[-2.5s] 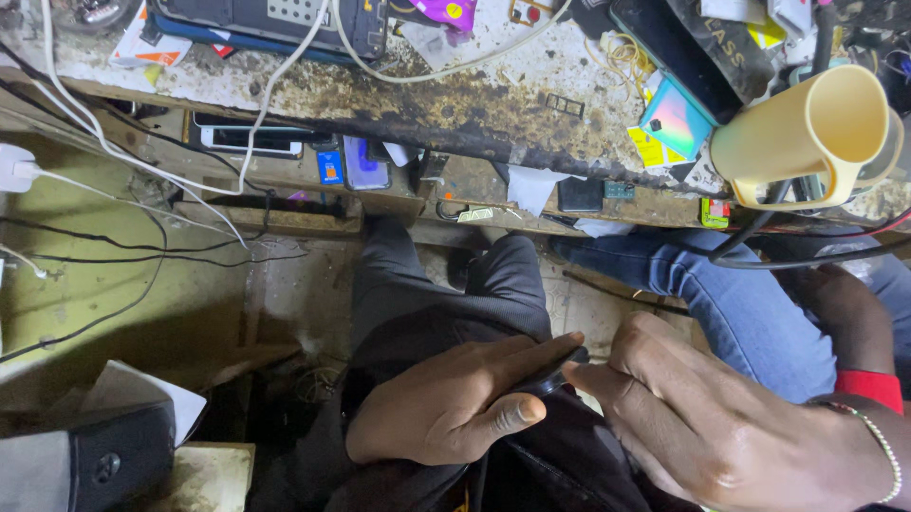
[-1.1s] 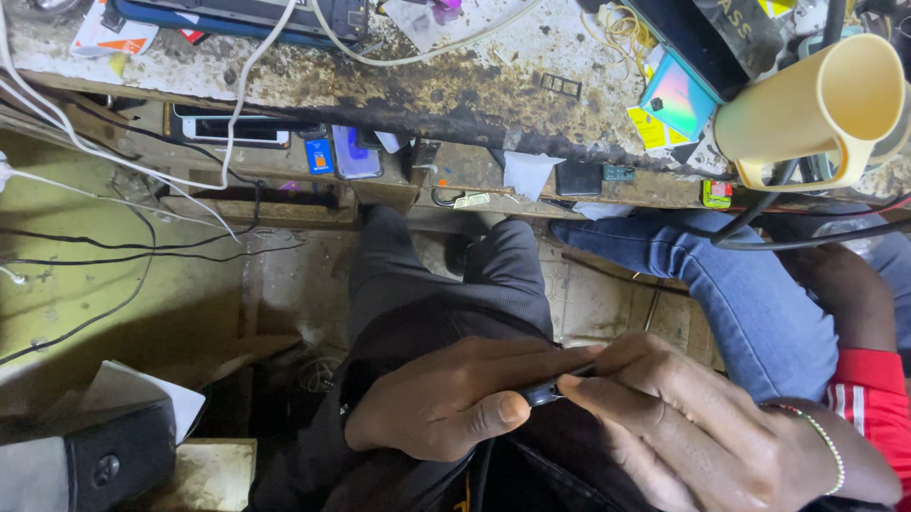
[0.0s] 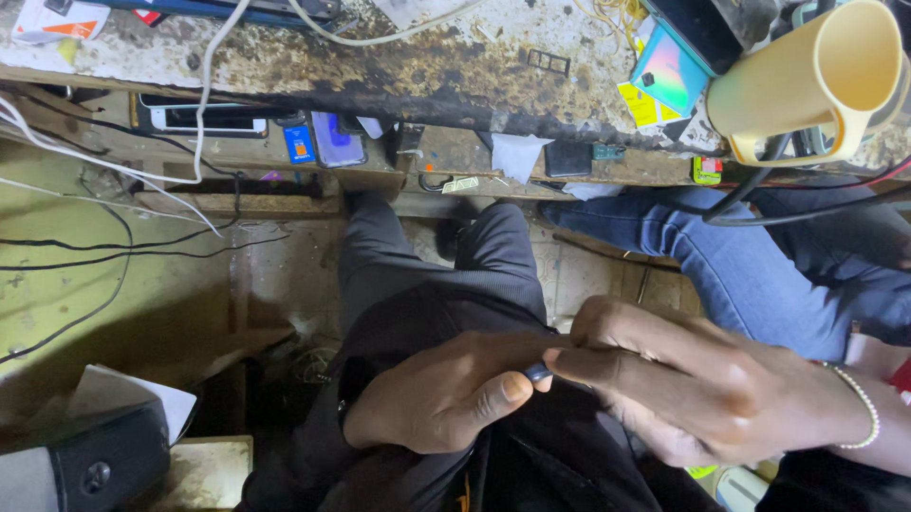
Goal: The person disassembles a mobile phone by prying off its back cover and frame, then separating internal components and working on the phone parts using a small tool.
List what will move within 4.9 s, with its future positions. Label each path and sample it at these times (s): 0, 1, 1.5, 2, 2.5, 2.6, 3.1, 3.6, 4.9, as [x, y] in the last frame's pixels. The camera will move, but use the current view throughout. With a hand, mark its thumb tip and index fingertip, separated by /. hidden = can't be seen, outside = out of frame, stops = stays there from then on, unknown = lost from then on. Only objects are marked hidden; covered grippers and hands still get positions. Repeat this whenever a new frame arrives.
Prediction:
black smartphone body: [538, 373] [557, 394] [543, 393] [544, 357] [535, 371] [534, 370] [513, 335] [503, 330] [432, 231]
black phone back cover: [538, 368] [559, 390] [543, 387] [544, 349] [535, 365] [534, 365] [516, 324] [509, 326] [458, 225]
thin metal pry blade: hidden [553, 393] hidden hidden hidden hidden hidden [585, 68] [585, 68]
left hand: [517, 380]/[570, 379] [524, 395]/[558, 398] [511, 402]/[582, 375] [503, 377]/[575, 331] [494, 382]/[549, 385] [492, 381]/[537, 391] [463, 351]/[477, 381] [486, 299]/[511, 354] [488, 259]/[357, 110]
right hand: [610, 381]/[569, 353] [582, 400]/[561, 398] [608, 420]/[575, 388] [624, 433]/[569, 358] [592, 391]/[571, 376] [588, 371]/[564, 362] [555, 60]/[563, 58] [528, 349]/[518, 304] [516, 328]/[507, 300]

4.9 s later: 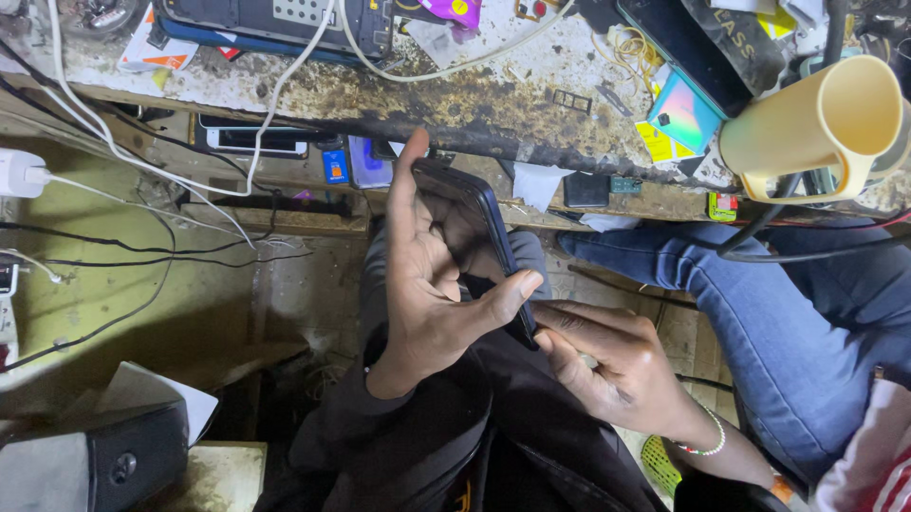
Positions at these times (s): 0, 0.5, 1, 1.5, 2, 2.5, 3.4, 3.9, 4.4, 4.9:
black smartphone body: [474, 249] [486, 252] [536, 321] [547, 345] [585, 400] [592, 425] [533, 336] [620, 136] [468, 200] [494, 158]
black phone back cover: [498, 245] [517, 247] [551, 300] [568, 321] [598, 380] [608, 403] [542, 326] [587, 124] [563, 107] [581, 71]
left hand: [529, 277]/[418, 139] [549, 281]/[436, 142] [550, 363]/[526, 262] [586, 395]/[532, 264] [561, 424]/[600, 314] [552, 421]/[614, 335] [607, 426]/[639, 384] [588, 223]/[731, 86] [442, 159]/[490, 95] [472, 104]/[516, 65]
right hand: [544, 344]/[537, 317] [540, 334]/[543, 320] [576, 339]/[572, 306] [602, 363]/[589, 305] [616, 404]/[604, 353] [619, 418]/[601, 380] [625, 354]/[604, 344] [697, 107]/[671, 96] [668, 74]/[655, 62] [659, 108]/[654, 97]

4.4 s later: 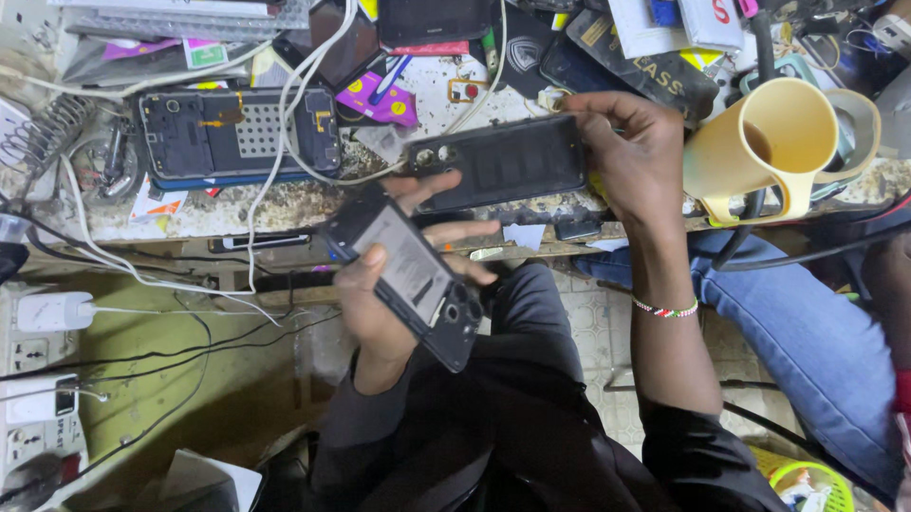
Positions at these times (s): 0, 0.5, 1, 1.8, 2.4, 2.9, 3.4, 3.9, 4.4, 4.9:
black smartphone body: [406, 273] [423, 232] [421, 237] [449, 257] [464, 274] [476, 322] [458, 263] [456, 244] [481, 221] [494, 224]
black phone back cover: [495, 161] [492, 136] [492, 136] [490, 184] [521, 158] stops
green-handled screwdriver: [490, 50] [490, 50] [490, 50] hidden hidden hidden hidden [638, 168] [624, 192] [610, 206]
left hand: [370, 249]/[412, 178] [387, 199]/[430, 148] [386, 200]/[432, 154] [417, 216]/[443, 170] [397, 301]/[407, 211] [493, 318]/[516, 289] [462, 238]/[504, 224] [463, 210]/[495, 170] [504, 194]/[527, 176] [526, 212]/[532, 181]
right hand: [583, 112]/[570, 103] [573, 150]/[568, 139] [539, 179]/[541, 167] [522, 217]/[519, 171] [545, 283]/[519, 266] [500, 134]/[497, 122] [485, 74]/[506, 58] [622, 180]/[628, 149] [598, 208]/[599, 172] [607, 230]/[582, 226]

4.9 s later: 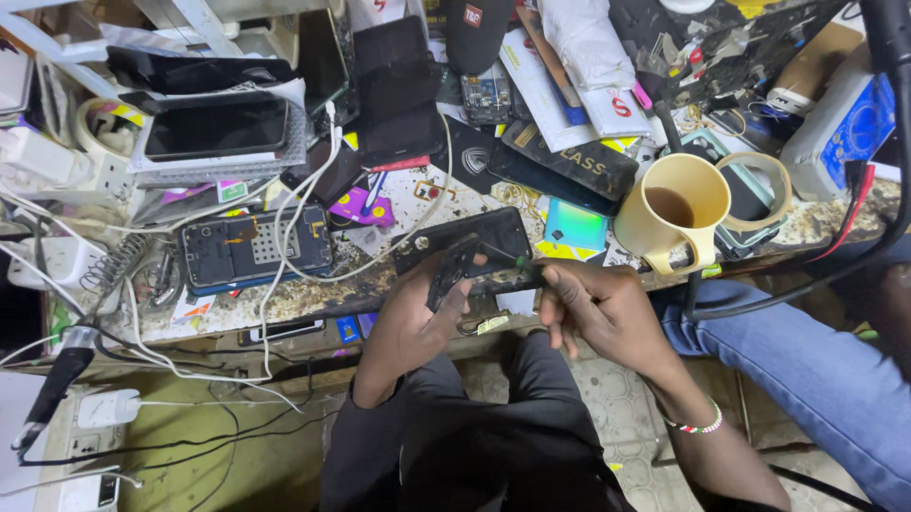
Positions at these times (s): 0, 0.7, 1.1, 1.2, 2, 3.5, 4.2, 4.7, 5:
black smartphone body: [448, 292] [440, 286] [438, 280] [438, 279] [435, 281] [435, 275] [429, 284] [440, 275] [446, 264]
green-handled screwdriver: [534, 266] [523, 268] [530, 267] [516, 259] [506, 263] [524, 256] [507, 259] [502, 211] [492, 193]
left hand: [470, 279]/[476, 254] [458, 289]/[468, 267] [452, 282]/[457, 234] [451, 281]/[458, 236] [455, 279]/[463, 262] [456, 280]/[468, 260] [444, 271]/[468, 258] [457, 270]/[471, 254] [456, 271]/[466, 258]
right hand: [548, 285]/[530, 285] [542, 308]/[524, 263] [544, 285]/[525, 260] [544, 288]/[525, 250] [527, 302]/[509, 247] [526, 278]/[509, 232] [520, 280]/[502, 244] [476, 234]/[478, 218] [475, 227]/[483, 226]

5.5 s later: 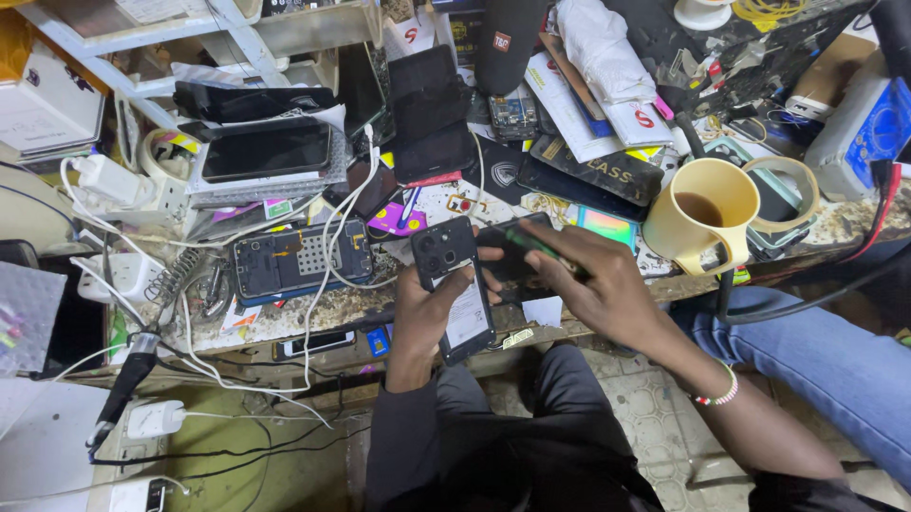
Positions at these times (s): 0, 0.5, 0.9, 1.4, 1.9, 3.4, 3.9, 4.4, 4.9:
black smartphone body: [454, 289] [456, 294] [465, 271] [464, 280] [468, 278] [479, 290] [487, 287] [491, 288] [485, 281]
green-handled screwdriver: [538, 249] [530, 280] [531, 274] [526, 265] [533, 258] [554, 277] [544, 274] [552, 295] [557, 292]
left hand: [472, 263]/[478, 231] [473, 269]/[481, 240] [480, 265]/[486, 247] [485, 260]/[500, 252] [489, 256]/[504, 251] [493, 268]/[515, 263] [503, 261]/[519, 250] [512, 251]/[527, 245] [510, 259]/[523, 248]
right hand: [531, 271]/[528, 228] [540, 292]/[523, 264] [542, 290]/[526, 265] [546, 295]/[527, 257] [550, 294]/[534, 252] [552, 301]/[540, 269] [556, 281]/[545, 254] [544, 303]/[530, 274] [556, 312]/[535, 263]

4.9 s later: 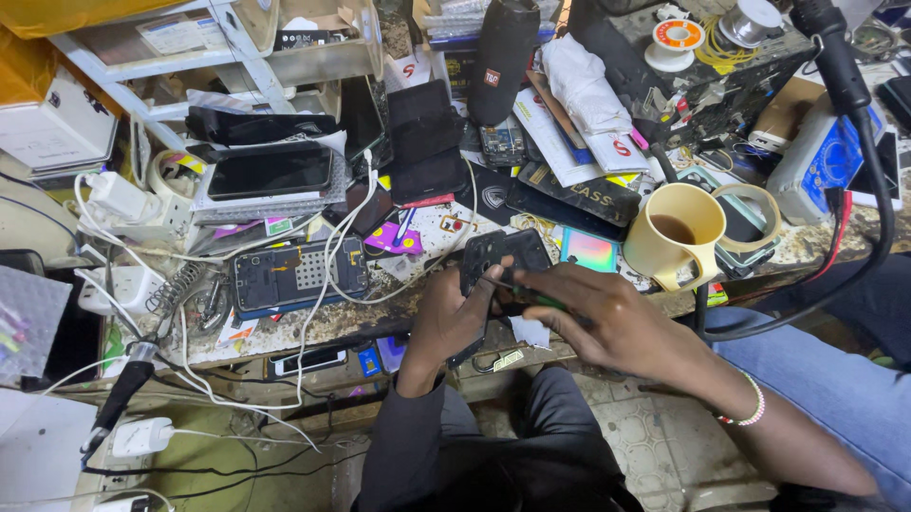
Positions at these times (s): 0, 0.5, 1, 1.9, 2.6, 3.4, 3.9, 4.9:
black smartphone body: [474, 292] [473, 287] [466, 291] [470, 290] [476, 291] [476, 278] [479, 270] [436, 287]
green-handled screwdriver: [541, 299] [535, 301] [531, 307] [527, 292] [524, 288] [511, 259] [496, 235] [502, 268]
left hand: [497, 269]/[510, 261] [495, 273]/[503, 261] [491, 279]/[500, 266] [493, 269]/[504, 267] [496, 263]/[508, 263] [489, 264]/[504, 251] [487, 273]/[496, 253] [448, 256]/[460, 239]
right hand: [541, 318]/[520, 271] [553, 313]/[523, 273] [552, 331]/[523, 299] [539, 319]/[524, 280] [545, 326]/[515, 286] [499, 272]/[495, 250] [488, 257]/[495, 247] [507, 282]/[497, 251]

